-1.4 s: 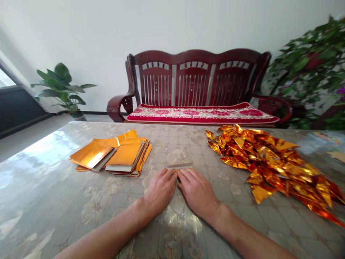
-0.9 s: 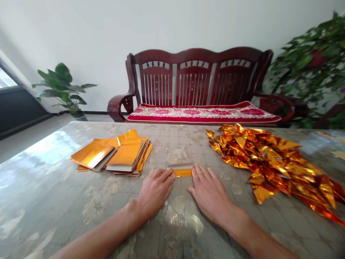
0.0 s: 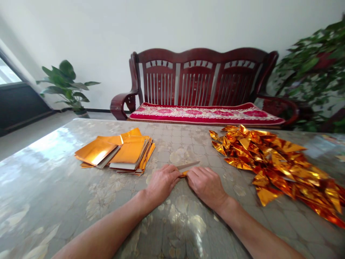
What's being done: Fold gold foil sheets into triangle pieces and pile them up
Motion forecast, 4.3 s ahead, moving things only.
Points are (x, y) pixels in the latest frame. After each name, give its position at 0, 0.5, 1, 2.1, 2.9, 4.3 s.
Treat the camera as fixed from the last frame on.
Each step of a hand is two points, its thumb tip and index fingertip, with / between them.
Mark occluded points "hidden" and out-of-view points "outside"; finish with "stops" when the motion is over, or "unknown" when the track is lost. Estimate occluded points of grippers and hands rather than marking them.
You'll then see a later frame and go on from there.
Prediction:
left hand: (180, 178)/(183, 178) (175, 169)/(174, 166) (173, 172)/(176, 166) (176, 177)/(180, 165) (177, 176)/(180, 166) (179, 179)/(179, 180)

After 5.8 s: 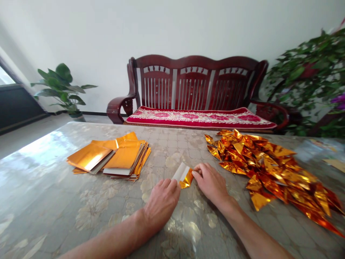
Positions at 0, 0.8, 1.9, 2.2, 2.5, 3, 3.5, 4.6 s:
gold foil sheet: (183, 176) (186, 180) (186, 185) stops
left hand: (176, 195)/(178, 192) (187, 193)/(181, 194) (186, 196)/(189, 182) (185, 195)/(187, 181) (186, 196)/(188, 183) (185, 197)/(187, 183) (184, 197)/(184, 183) (184, 197)/(183, 180)
right hand: (195, 171)/(196, 172) (192, 172)/(192, 170) (191, 175)/(187, 176) (190, 176)/(186, 175) (190, 177)/(186, 178) (189, 178)/(185, 179) (187, 179)/(186, 182) (192, 179)/(186, 184)

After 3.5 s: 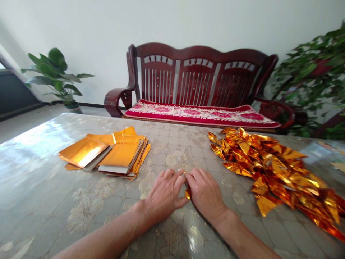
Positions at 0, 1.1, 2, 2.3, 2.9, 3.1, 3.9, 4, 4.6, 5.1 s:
gold foil sheet: (187, 189) (189, 188) (181, 182) (181, 180) stops
left hand: (185, 198)/(186, 183) (185, 198)/(185, 180) (176, 199)/(178, 198) (177, 198)/(181, 193) (178, 199)/(185, 194) stops
right hand: (189, 179)/(188, 182) (194, 180)/(188, 184) (190, 183)/(186, 188) (189, 183)/(185, 180) (191, 181)/(191, 181) (190, 179)/(191, 180) (189, 177)/(190, 179) (188, 177)/(190, 179) (189, 178)/(189, 177) (189, 177)/(190, 175)

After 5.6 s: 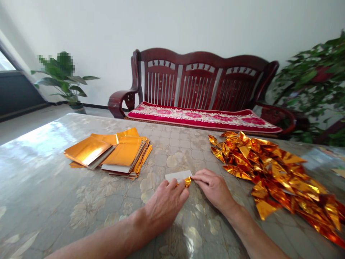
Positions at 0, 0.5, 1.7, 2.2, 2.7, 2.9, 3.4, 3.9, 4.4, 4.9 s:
gold foil sheet: (181, 179) (181, 178) (181, 178) (184, 183) (183, 183) (184, 184) (184, 184) (183, 183) (183, 182) (183, 187)
left hand: (178, 199)/(184, 193) (178, 198)/(188, 187) (179, 199)/(188, 187) (175, 187)/(183, 186) (176, 184)/(178, 172) (180, 185)/(179, 186) (182, 192)/(178, 185) (177, 184)/(176, 183) (176, 184)/(173, 176) (175, 181)/(174, 183)
right hand: (196, 179)/(189, 179) (197, 180)/(188, 180) (204, 178)/(191, 174) (192, 177)/(185, 172) (191, 181)/(186, 173) (191, 181)/(189, 176) (188, 187)/(189, 181) (190, 182)/(190, 179) (190, 182)/(189, 174) (189, 183)/(191, 183)

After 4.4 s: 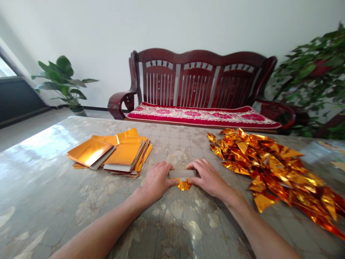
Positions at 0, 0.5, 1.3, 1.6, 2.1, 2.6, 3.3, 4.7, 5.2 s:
gold foil sheet: (183, 179) (183, 183) (183, 184) (183, 185) (185, 181) (184, 179) (184, 172) (184, 189) (183, 186)
left hand: (177, 181)/(173, 173) (175, 178)/(174, 180) (180, 185)/(173, 187) (177, 183)/(175, 177) (179, 179)/(175, 183) (174, 176)/(174, 180) (177, 178)/(176, 184) (185, 181)/(178, 181) (185, 180)/(179, 180)
right hand: (189, 179)/(188, 171) (189, 179)/(191, 179) (190, 180)/(191, 183) (190, 183)/(192, 180) (193, 179)/(194, 181) (194, 180)/(196, 178) (181, 178)/(181, 174) (183, 180)/(187, 192) (182, 179)/(185, 189)

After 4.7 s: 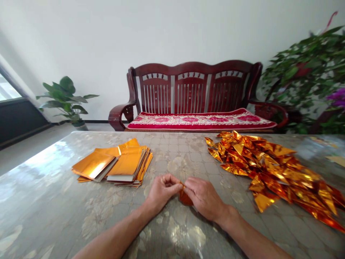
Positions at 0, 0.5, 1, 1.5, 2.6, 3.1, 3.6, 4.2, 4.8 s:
gold foil sheet: (185, 194) (184, 192) (182, 176) (182, 177) (183, 183) stops
left hand: (185, 186)/(179, 187) (185, 185)/(180, 186) (174, 170)/(169, 174) (177, 175)/(169, 176) (174, 183)/(179, 185) (174, 185)/(177, 190) (176, 189)/(182, 190) (178, 189)/(183, 192) (181, 187)/(185, 188)
right hand: (184, 186)/(188, 197) (183, 184)/(187, 194) (193, 172)/(186, 168) (191, 174)/(189, 172) (193, 183)/(192, 186) (191, 186)/(189, 189) (189, 187)/(184, 188) (189, 187)/(183, 190) (190, 186)/(182, 188)

